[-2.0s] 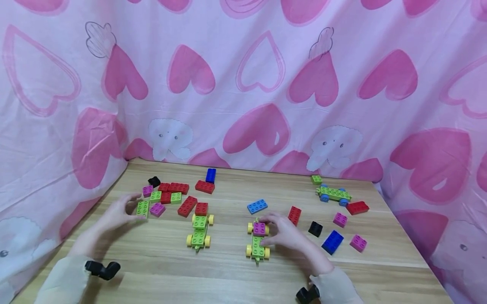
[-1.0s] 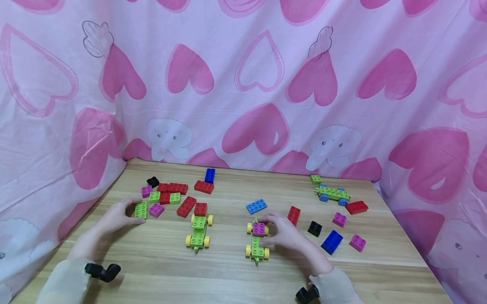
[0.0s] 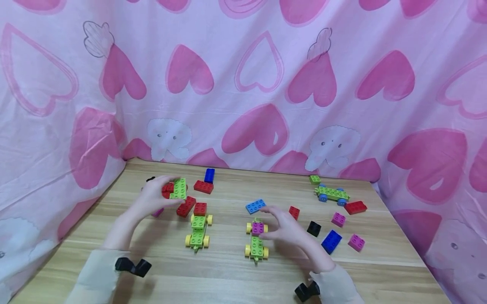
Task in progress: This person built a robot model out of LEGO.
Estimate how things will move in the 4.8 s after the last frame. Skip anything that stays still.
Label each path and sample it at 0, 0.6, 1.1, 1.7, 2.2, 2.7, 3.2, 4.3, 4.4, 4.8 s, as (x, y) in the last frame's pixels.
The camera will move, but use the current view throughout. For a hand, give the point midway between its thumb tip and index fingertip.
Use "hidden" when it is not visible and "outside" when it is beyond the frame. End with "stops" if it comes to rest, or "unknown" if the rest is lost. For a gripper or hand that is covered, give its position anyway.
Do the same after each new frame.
lime green 2x4 brick: (179, 188) (226, 199) (247, 213) (253, 220) (256, 223) (258, 226) stops
left hand: (181, 190) (229, 201) (251, 215) (258, 221) (258, 224) (257, 227) (257, 227) (255, 237) stops

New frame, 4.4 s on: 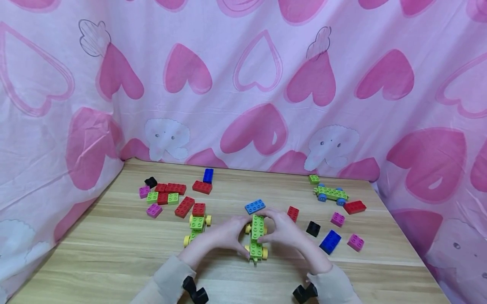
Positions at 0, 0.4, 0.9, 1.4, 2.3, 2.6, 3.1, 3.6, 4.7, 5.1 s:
left hand: (254, 238) (254, 238) (254, 237) (254, 237) (254, 238) (254, 237) (254, 237) (245, 225) (180, 182) (170, 190)

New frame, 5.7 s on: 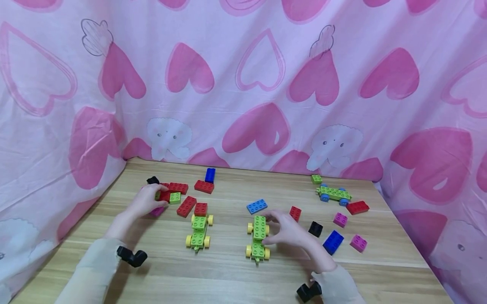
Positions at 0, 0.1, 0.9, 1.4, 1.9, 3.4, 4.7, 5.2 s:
red 2x2 brick: (165, 197) (165, 197) (165, 197) (165, 196) (168, 187) (255, 211) (259, 218) (260, 218)
left hand: (166, 196) (166, 197) (167, 198) (166, 197) (175, 187) (260, 213) (264, 217) (264, 217)

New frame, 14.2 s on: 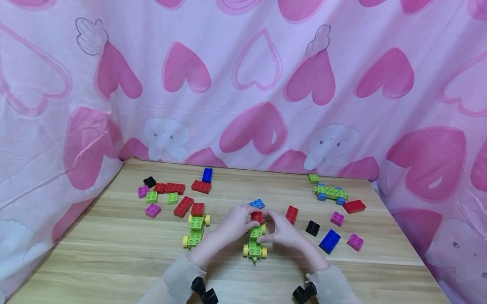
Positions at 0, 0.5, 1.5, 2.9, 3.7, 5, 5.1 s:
lime green 2x4 brick: (256, 229) (256, 229) (256, 228) (272, 220) stops
red 2x2 brick: (257, 218) (257, 218) (257, 218) (272, 210) stops
green car base with yellow wheels and magenta brick: (255, 241) (255, 241) (255, 242) (269, 233) stops
left hand: (262, 219) (262, 217) (254, 228) (271, 220) (273, 218) (253, 208) (253, 208)
right hand: (257, 230) (258, 229) (256, 227) (272, 219) (273, 216) stops

